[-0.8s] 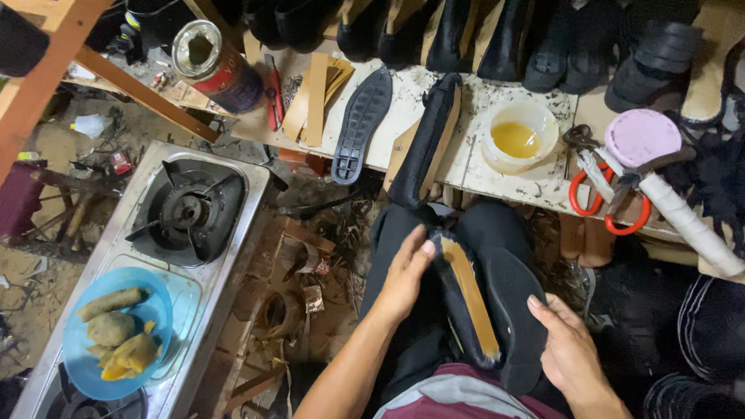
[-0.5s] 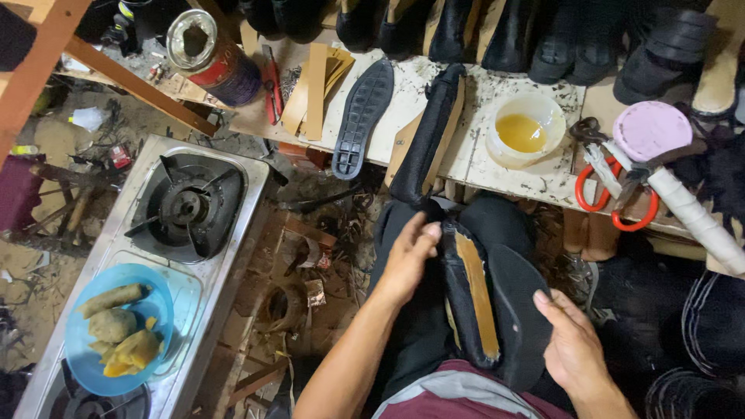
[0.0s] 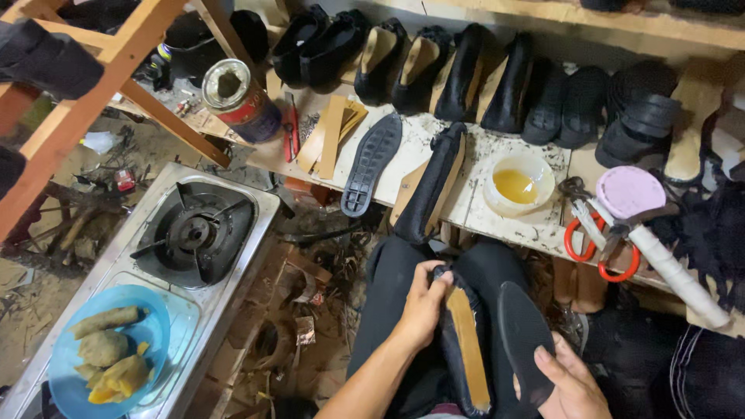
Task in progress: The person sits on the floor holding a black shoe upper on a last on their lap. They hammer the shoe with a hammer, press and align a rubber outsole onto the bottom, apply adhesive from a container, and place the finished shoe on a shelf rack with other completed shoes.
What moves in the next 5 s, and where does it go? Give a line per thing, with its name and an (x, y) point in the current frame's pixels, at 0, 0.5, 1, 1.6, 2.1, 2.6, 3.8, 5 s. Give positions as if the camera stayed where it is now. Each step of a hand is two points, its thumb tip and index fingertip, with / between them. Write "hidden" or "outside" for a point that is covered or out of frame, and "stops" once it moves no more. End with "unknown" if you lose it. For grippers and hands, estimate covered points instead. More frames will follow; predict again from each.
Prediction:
black shoe upper on a last: (464, 343) (460, 338) (457, 338) (463, 366) (464, 371) (466, 375) (470, 389) (438, 393)
black rubber outsole: (525, 341) (516, 332) (507, 330) (491, 374) (486, 379) (489, 386) (477, 399) (431, 416)
left hand: (450, 277)/(447, 267) (434, 287)/(437, 275) (433, 289)/(437, 273) (411, 301)/(453, 286) (413, 311)/(457, 295) (415, 318)/(459, 298) (444, 355)/(453, 325) (392, 382)/(391, 369)
right hand: (538, 351)/(524, 331) (532, 345)/(517, 320) (518, 347)/(512, 326) (503, 376)/(499, 360) (505, 381)/(500, 362) (504, 392)/(498, 373) (492, 413)/(488, 393) outside

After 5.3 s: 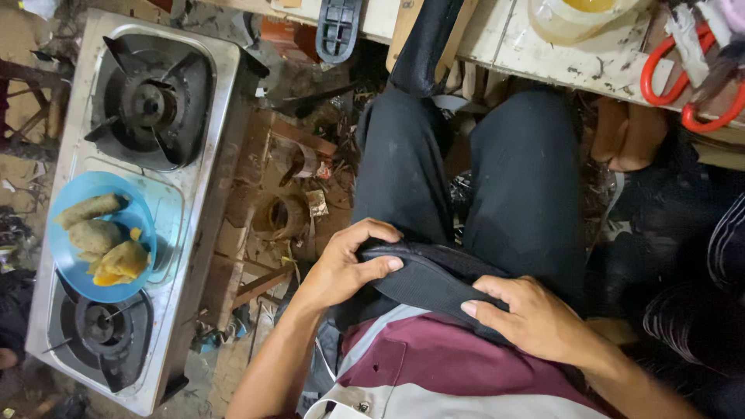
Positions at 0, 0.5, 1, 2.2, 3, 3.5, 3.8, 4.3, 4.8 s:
black shoe upper on a last: (442, 265) (453, 267) (454, 267) (489, 180) (488, 200) (482, 218) (455, 234) (414, 262) (409, 268)
black rubber outsole: (435, 289) (446, 289) (448, 291) (481, 230) (480, 244) (484, 258) (457, 268) (406, 283) (396, 293)
left hand: (395, 265)/(394, 245) (409, 267)/(404, 247) (413, 269)/(408, 252) (479, 199)/(468, 177) (492, 228)/(492, 178) (486, 249)/(474, 202) (464, 272)/(460, 227) (390, 296)/(382, 257) (387, 306)/(377, 275)
right hand: (467, 306)/(473, 299) (480, 301)/(490, 296) (484, 297)/(490, 285) (505, 214)/(517, 189) (509, 234)/(520, 210) (498, 259)/(515, 239) (472, 273)/(479, 257) (430, 297)/(427, 281) (415, 300)/(409, 293)

